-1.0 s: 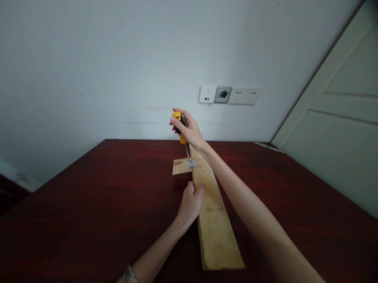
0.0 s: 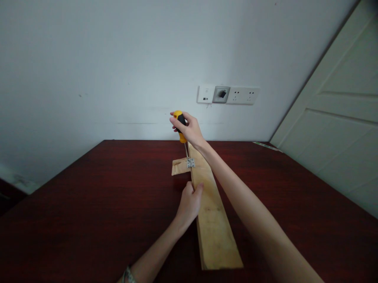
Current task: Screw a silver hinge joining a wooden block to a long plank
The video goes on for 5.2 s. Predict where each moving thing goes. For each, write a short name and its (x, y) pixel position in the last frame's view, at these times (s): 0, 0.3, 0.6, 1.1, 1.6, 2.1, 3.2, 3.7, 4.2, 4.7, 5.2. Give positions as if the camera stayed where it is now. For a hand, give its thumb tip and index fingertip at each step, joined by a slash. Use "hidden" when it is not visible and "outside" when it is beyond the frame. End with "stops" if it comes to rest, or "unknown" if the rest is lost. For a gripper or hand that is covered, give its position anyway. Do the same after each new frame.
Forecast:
yellow and black screwdriver: (182, 135) (182, 136) (180, 134) (180, 135) (180, 136) (179, 136) (181, 131) (190, 132) (186, 133) stops
right hand: (170, 117)/(172, 119) (169, 118)/(173, 121) (173, 114)/(170, 120) (171, 117)/(169, 119) (168, 123)/(171, 120) (169, 124)/(175, 116) (179, 115)/(176, 108) (194, 114)/(190, 104) (187, 118)/(186, 106) (185, 119)/(183, 107) (185, 120)/(183, 107)

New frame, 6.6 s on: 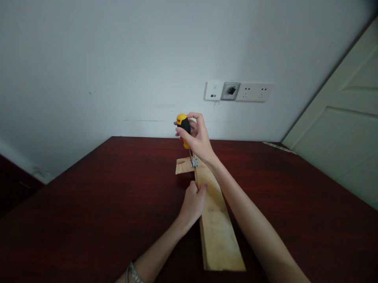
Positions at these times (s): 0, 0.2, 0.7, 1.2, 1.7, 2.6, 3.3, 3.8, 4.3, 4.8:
right hand: (178, 129)/(184, 115) (188, 118)/(181, 114) (186, 120)/(183, 123) (182, 124)/(181, 119) (181, 125)/(178, 118) (179, 127)/(185, 122) (183, 123)/(176, 127) (184, 124)/(177, 128) (181, 126)/(179, 122) (176, 131)/(178, 121)

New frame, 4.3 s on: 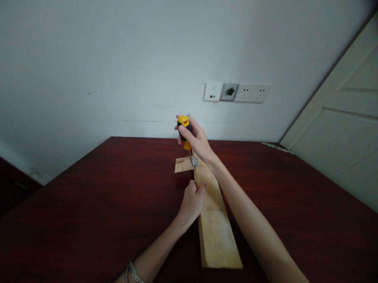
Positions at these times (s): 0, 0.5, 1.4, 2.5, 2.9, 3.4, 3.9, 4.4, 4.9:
right hand: (181, 126)/(178, 122) (176, 131)/(177, 121) (180, 126)/(176, 123) (185, 123)/(180, 126) (174, 135)/(181, 126) (184, 125)/(180, 127) (184, 124)/(180, 123) (178, 129)/(178, 130) (181, 129)/(184, 123)

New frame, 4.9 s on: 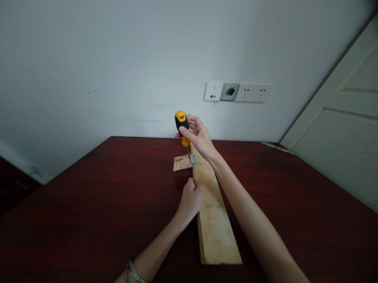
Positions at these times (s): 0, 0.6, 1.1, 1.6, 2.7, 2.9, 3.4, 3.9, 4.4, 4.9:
yellow and black screwdriver: (185, 137) (188, 136) (187, 136) (191, 137) (186, 137) (186, 137) (186, 135) (188, 132) (227, 123) (228, 157)
right hand: (181, 127)/(184, 122) (188, 120)/(184, 124) (175, 132)/(184, 125) (190, 120)/(185, 119) (179, 128)/(181, 115) (177, 131)/(183, 119) (190, 119)/(182, 113) (193, 117)/(187, 109) (230, 107)/(226, 107) (221, 149)/(225, 150)

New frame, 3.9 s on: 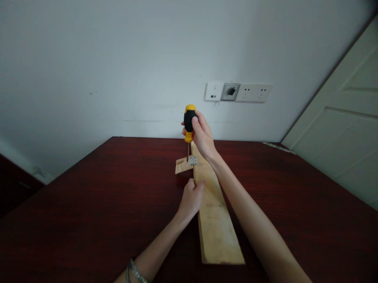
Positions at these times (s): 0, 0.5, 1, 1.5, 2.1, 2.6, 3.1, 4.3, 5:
yellow and black screwdriver: (189, 132) (227, 122) (229, 157) (226, 165) (224, 166) (227, 169) (225, 164) stops
left hand: (203, 180)/(202, 186) (203, 179)/(203, 185) (204, 179)/(203, 186) (203, 179)/(202, 185) (203, 179)/(202, 186) (204, 180)/(204, 186) (205, 179)/(204, 185) (179, 182)/(179, 159) (175, 178)/(179, 165)
right hand: (194, 117)/(188, 109) (230, 107)/(226, 107) (222, 149)/(225, 150) (219, 157)/(225, 157) (217, 158)/(224, 158) (217, 156)/(220, 162) (210, 168)/(210, 178) stops

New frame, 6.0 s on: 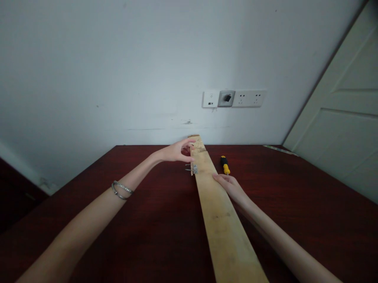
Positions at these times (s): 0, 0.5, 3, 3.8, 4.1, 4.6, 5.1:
long wooden plank: (216, 201) (215, 201) hidden (219, 198) (221, 197) (223, 197) (231, 194)
small wooden block with silver hinge: (192, 162) (200, 167) (186, 165) (187, 166) (188, 167) (187, 166) (195, 163)
left hand: (194, 162)/(198, 144) (213, 174)/(217, 149) (180, 174)/(190, 152) (183, 177)/(189, 163) (183, 177)/(193, 159) (183, 175)/(189, 160) (191, 172)/(195, 157)

